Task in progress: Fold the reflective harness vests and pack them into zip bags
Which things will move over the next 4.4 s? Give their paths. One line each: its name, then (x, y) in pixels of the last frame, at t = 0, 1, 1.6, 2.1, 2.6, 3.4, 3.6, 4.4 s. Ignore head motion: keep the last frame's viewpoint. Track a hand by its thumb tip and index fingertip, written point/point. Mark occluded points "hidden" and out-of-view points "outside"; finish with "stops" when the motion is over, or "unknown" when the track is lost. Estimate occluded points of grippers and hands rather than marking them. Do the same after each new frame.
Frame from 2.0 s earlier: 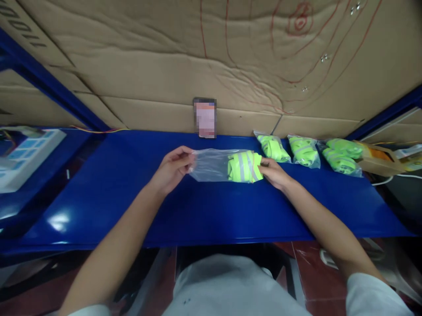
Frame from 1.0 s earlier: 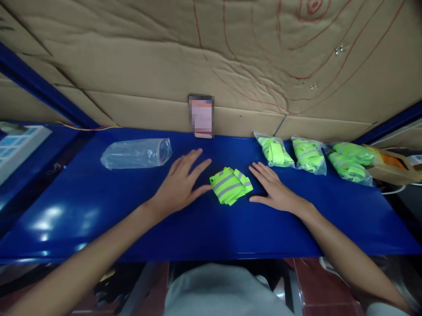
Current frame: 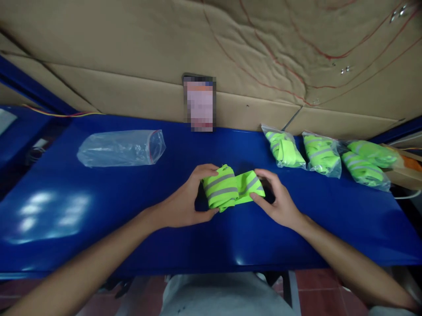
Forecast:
neon green reflective harness vest: (231, 188) (232, 186) (219, 185) (234, 188) (237, 193) (242, 200) (239, 198) (259, 233)
left hand: (216, 208)/(219, 175) (218, 202)/(236, 165) (180, 203)/(163, 153) (185, 219)/(188, 180) unknown
right hand: (253, 195)/(253, 174) (250, 202)/(251, 183) (269, 196)/(264, 181) (286, 207)/(285, 185) (288, 209)/(282, 194) (259, 213)/(246, 198) (260, 206)/(235, 199) (211, 188)/(204, 150)

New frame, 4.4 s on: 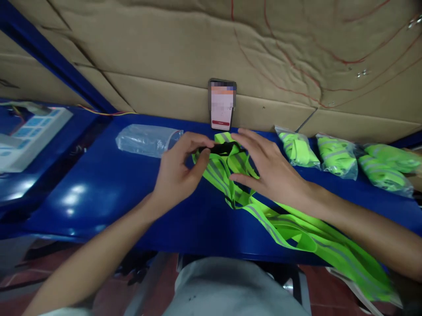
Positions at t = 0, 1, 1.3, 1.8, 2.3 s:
neon green reflective harness vest: (277, 212) (254, 224) (249, 224) (251, 227) (252, 229)
left hand: (210, 152)/(210, 146) (236, 170)/(241, 158) (235, 176)/(239, 168) (235, 177)/(241, 168) (238, 184)/(240, 180)
right hand: (234, 175)/(229, 142) (254, 167)/(246, 159) (246, 174)/(243, 165) (256, 174)/(254, 173) (251, 180)/(252, 177)

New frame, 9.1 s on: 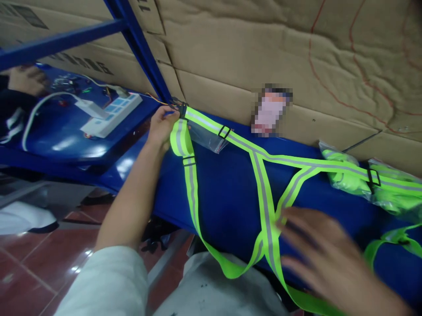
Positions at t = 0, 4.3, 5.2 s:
neon green reflective harness vest: (267, 206) (287, 203) (293, 204)
left hand: (182, 113)/(174, 112) (322, 154)/(325, 137) (379, 187)/(375, 175)
right hand: (283, 261)/(268, 233) (416, 194)/outside (400, 191)/(396, 174)

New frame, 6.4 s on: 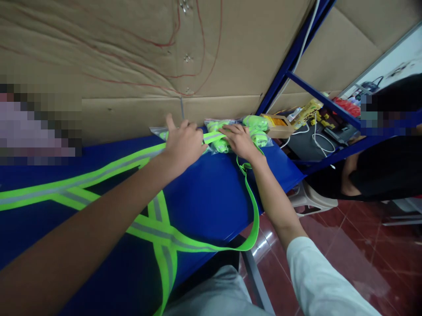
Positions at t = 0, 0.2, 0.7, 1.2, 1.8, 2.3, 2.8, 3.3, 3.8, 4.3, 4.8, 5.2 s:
neon green reflective harness vest: (158, 219) (157, 209) (160, 219) (157, 206) (152, 215) (154, 231) (154, 238) (153, 242) (167, 236) (170, 236) (146, 257) (140, 263)
left hand: (206, 143)/(205, 139) (238, 164)/(230, 156) (223, 182)/(226, 185) (213, 191)/(211, 178) (198, 189)/(190, 182) (183, 201)/(175, 191) (173, 199)/(168, 187) (173, 200)/(168, 192) (179, 199)/(173, 192) (7, 228)/(16, 203) outside (100, 241)/(97, 212)
right hand: (225, 138)/(219, 129) (255, 130)/(248, 118) (238, 192)/(231, 170) (216, 191)/(209, 174) (232, 176)/(232, 177) (239, 184)/(240, 175) (241, 193)/(232, 170) (243, 185)/(237, 169) (248, 172)/(244, 160) (259, 166)/(249, 161) (248, 193)/(236, 174) (228, 214)/(238, 216)

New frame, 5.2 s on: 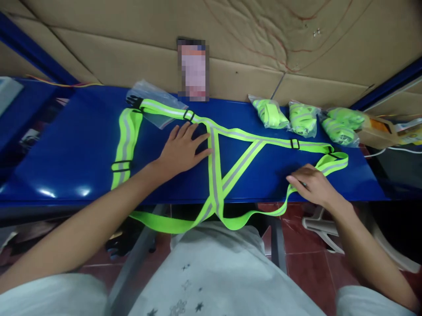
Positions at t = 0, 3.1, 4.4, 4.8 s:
left hand: (210, 149)/(209, 135) (64, 92)/(57, 61) unknown
right hand: (287, 179)/(293, 187) (376, 150)/(387, 133) outside unknown

